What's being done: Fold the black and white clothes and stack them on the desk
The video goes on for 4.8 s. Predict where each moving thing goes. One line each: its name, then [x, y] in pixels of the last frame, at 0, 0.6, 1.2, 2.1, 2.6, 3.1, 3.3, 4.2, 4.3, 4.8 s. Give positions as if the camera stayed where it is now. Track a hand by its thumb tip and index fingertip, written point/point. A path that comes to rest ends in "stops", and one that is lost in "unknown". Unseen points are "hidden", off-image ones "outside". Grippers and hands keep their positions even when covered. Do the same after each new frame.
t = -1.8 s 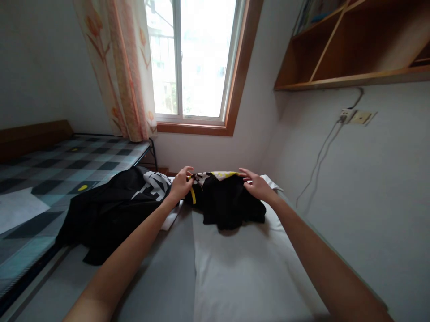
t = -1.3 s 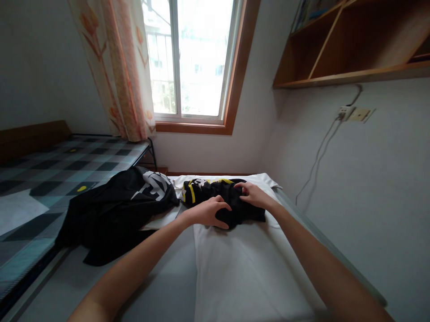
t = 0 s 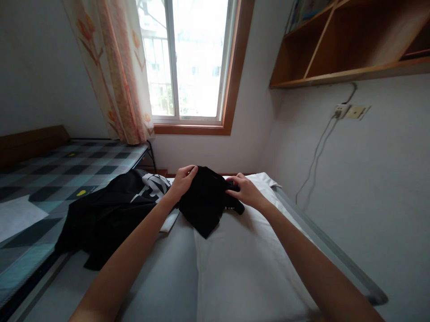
black T-shirt with LIFE print: [208, 200] [217, 207] [210, 205] [202, 196] [195, 196] [193, 194] [207, 188] [213, 206] stops
left hand: [201, 167]/[200, 175] [212, 182]/[216, 183] [199, 181]/[197, 170] [185, 173]/[185, 171] unknown
right hand: [229, 191]/[227, 182] [224, 180]/[216, 180] [213, 183]/[213, 182] [224, 171]/[219, 164] [215, 191]/[211, 184] [221, 183]/[223, 183] [253, 158]/[255, 160] [251, 189]/[253, 190] [242, 191]/[245, 194] [244, 192]/[243, 192]

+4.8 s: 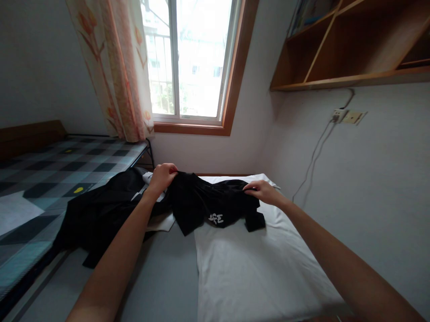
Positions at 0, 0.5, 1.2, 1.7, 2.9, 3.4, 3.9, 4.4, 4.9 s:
black T-shirt with LIFE print: [214, 203] [218, 193] [219, 193] [231, 186] [234, 143] [258, 188] [248, 238] [238, 230] [239, 221]
left hand: [177, 173]/[177, 174] [178, 165]/[175, 163] [174, 192]/[180, 187] [167, 170]/[165, 170] [183, 128]/[188, 125] [201, 134]/[205, 124] [193, 189]/[192, 181] [202, 177]/[199, 178] [202, 171]/[200, 173]
right hand: [244, 193]/[243, 193] [261, 172]/[260, 173] [258, 176]/[256, 173] [280, 194]/[269, 181] [286, 131]/[288, 125] unknown

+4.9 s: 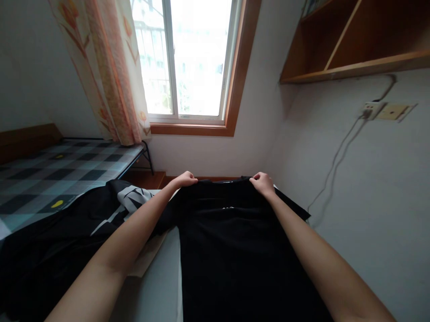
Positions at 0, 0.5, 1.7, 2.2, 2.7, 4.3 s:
black T-shirt with LIFE print: [242, 250] [238, 249] [246, 257] [246, 254] [245, 253] [253, 280]
left hand: [196, 182]/[194, 184] [190, 187]/[185, 187] [175, 198]/[174, 189] [207, 214]/[205, 202] [206, 214]/[205, 202] [202, 267]/[208, 261]
right hand: [251, 179]/[251, 179] [230, 189]/[233, 184] unknown

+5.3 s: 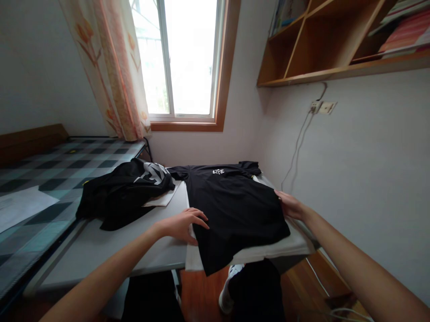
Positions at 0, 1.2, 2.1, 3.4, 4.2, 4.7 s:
black T-shirt with LIFE print: [232, 207] [234, 210] [234, 211] [224, 198] stops
white T-shirt: [259, 253] [259, 253] [232, 262] [214, 227] stops
left hand: [197, 247]/[210, 232] [188, 235]/[192, 233] [199, 229]/[202, 219] [199, 205]/[199, 202] [195, 221]/[190, 229] [183, 217]/[190, 214]

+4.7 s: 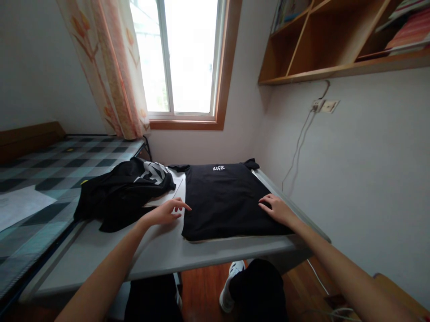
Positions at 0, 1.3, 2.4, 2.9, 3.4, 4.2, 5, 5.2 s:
black T-shirt with LIFE print: [225, 199] [227, 204] [230, 213] stops
black shirt with large Nike logo: [124, 191] [124, 191] [124, 191] [124, 191] [122, 190] [176, 194] stops
left hand: [185, 218]/[192, 215] [200, 227]/[205, 210] [196, 198]/[195, 188] [195, 198]/[194, 189] [162, 179]/[160, 175] [191, 174]/[190, 173] [170, 168]/[169, 169] [170, 160]/[169, 161]
right hand: [260, 204]/[259, 204] [251, 203]/[251, 193] [237, 190]/[237, 185] [238, 182]/[238, 179] [239, 183]/[238, 180] [213, 172]/[210, 170] [218, 172]/[211, 182] [210, 179]/[208, 177]

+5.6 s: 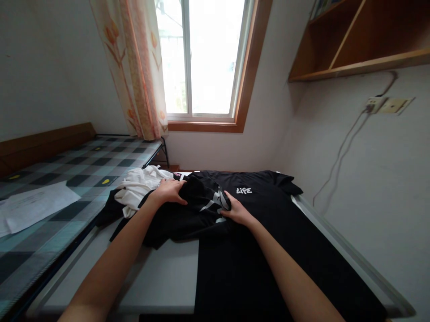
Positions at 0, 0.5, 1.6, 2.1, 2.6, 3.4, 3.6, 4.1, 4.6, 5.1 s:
black shirt with large Nike logo: [188, 212] [181, 205] [238, 223] [235, 225] [234, 227] [231, 227] [231, 229] [223, 231] [233, 238] [243, 232]
left hand: [185, 204]/[186, 186] [161, 191]/[163, 189] [221, 211]/[219, 211] [214, 198]/[213, 192] [235, 208]/[242, 211] [218, 211]/[220, 209] [213, 200]/[220, 202] [198, 190]/[208, 190] [225, 193]/[225, 181] [256, 229]/[250, 220]
right hand: [221, 213]/[220, 191] [225, 182]/[223, 179] [277, 211]/[291, 222] [267, 245]/[271, 254] [259, 212]/[243, 192] [274, 231]/[271, 234] [276, 228]/[274, 228] [257, 257]/[267, 263] [223, 191]/[223, 189] [237, 157]/[240, 159]

